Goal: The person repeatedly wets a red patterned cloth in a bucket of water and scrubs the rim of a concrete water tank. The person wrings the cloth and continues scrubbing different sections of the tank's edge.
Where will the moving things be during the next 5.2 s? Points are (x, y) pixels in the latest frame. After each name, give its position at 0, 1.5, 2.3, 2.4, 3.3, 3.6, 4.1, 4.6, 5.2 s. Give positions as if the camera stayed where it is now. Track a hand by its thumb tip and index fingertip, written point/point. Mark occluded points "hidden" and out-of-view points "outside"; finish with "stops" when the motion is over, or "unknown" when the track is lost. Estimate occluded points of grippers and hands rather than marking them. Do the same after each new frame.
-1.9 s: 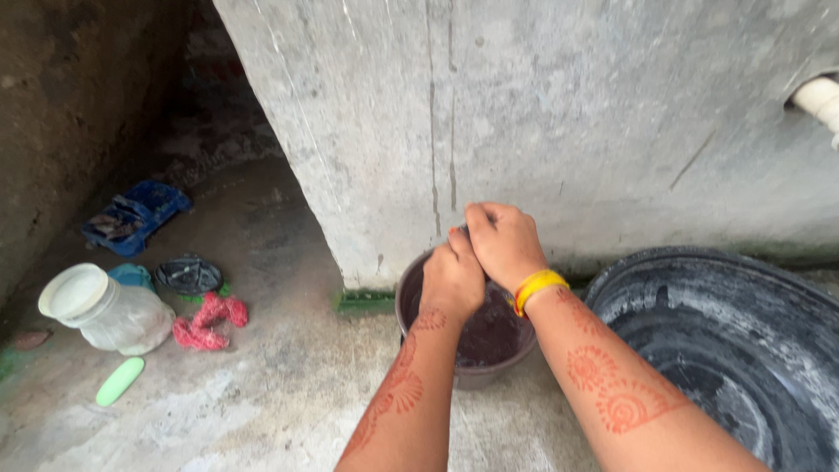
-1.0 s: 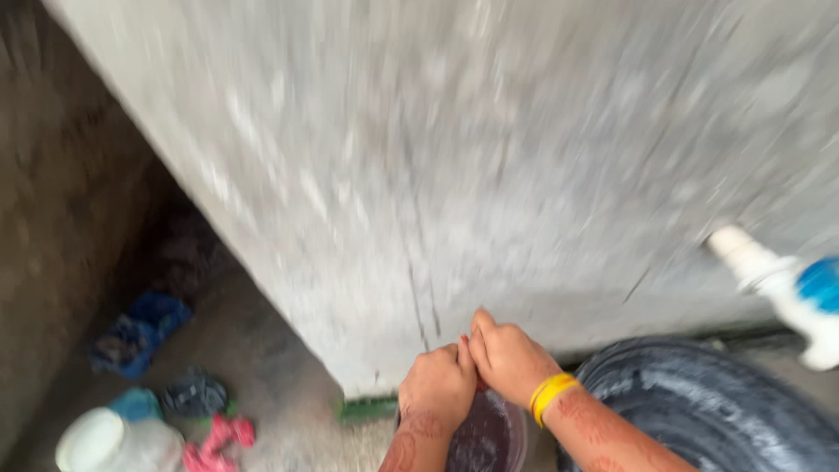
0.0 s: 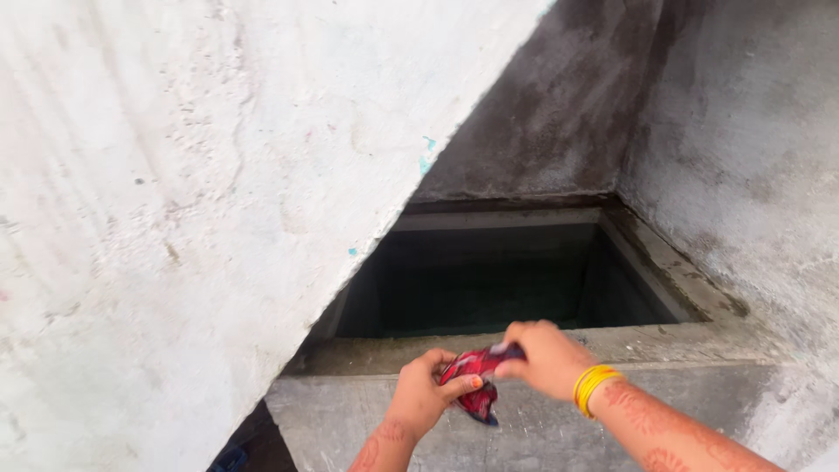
red patterned cloth: (476, 378) (502, 277) (466, 250) (464, 258) (435, 298) (440, 288) (358, 289) (408, 287) (406, 283)
left hand: (477, 380)/(464, 365) (484, 254)/(487, 234) (448, 260)/(435, 229) (446, 265)/(437, 237) (436, 314)/(430, 257) (470, 285)/(447, 262) (374, 281)/(371, 259) (419, 281)/(419, 268) (381, 288)/(385, 274)
right hand: (500, 372)/(508, 353) (515, 271)/(512, 256) (503, 253)/(490, 234) (505, 273)/(494, 253) (496, 263)/(555, 244) (502, 261)/(549, 247) (506, 256)/(541, 254) (481, 265)/(521, 251) (479, 263)/(510, 261)

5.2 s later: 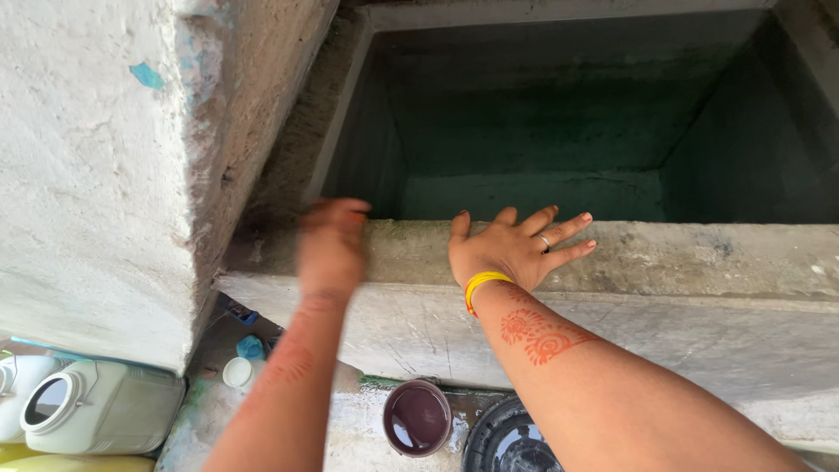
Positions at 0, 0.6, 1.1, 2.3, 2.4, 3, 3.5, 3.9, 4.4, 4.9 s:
red patterned cloth: (383, 224) (382, 219) (323, 214) (356, 234) (326, 230) (374, 232) (429, 239) (404, 265) (404, 265) (453, 247)
left hand: (351, 227)/(361, 210) (379, 223)/(385, 198) (321, 222)/(322, 193) (357, 244)/(359, 217) (332, 238)/(333, 207) (368, 239)/(367, 212) (429, 241)/(423, 216) (351, 213)/(355, 209) (352, 222)/(356, 229) (349, 226)/(357, 238)
right hand: (467, 219)/(519, 218) (463, 217)/(512, 221) (462, 220)/(509, 226) (465, 222)/(508, 224) (465, 226)/(509, 226) (466, 223)/(500, 228) (462, 224)/(496, 232) (472, 214)/(492, 228) (396, 236)/(409, 218) (425, 257)/(444, 252)

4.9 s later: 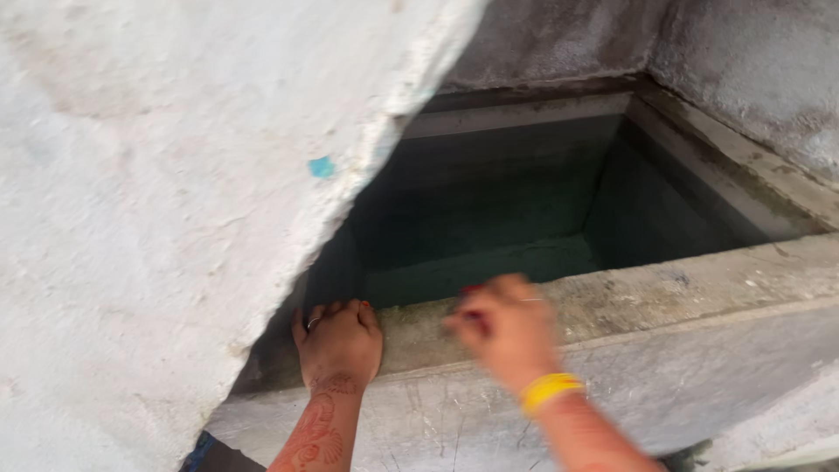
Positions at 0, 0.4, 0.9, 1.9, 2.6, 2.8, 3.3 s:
red patterned cloth: (475, 309) (428, 321) (420, 309) (527, 274) (492, 274) (418, 294) (451, 282)
left hand: (362, 308)/(364, 322) (364, 308)/(364, 320) (382, 304)/(373, 325) (370, 305)/(369, 314) (371, 303)/(370, 316) (373, 303)/(370, 312) (366, 302)/(361, 315)
right hand: (456, 324)/(473, 315) (408, 325)/(425, 319) (419, 327)/(430, 303) (511, 290)/(530, 273) (486, 288)/(504, 271) (413, 310)/(425, 292) (460, 298)/(465, 283)

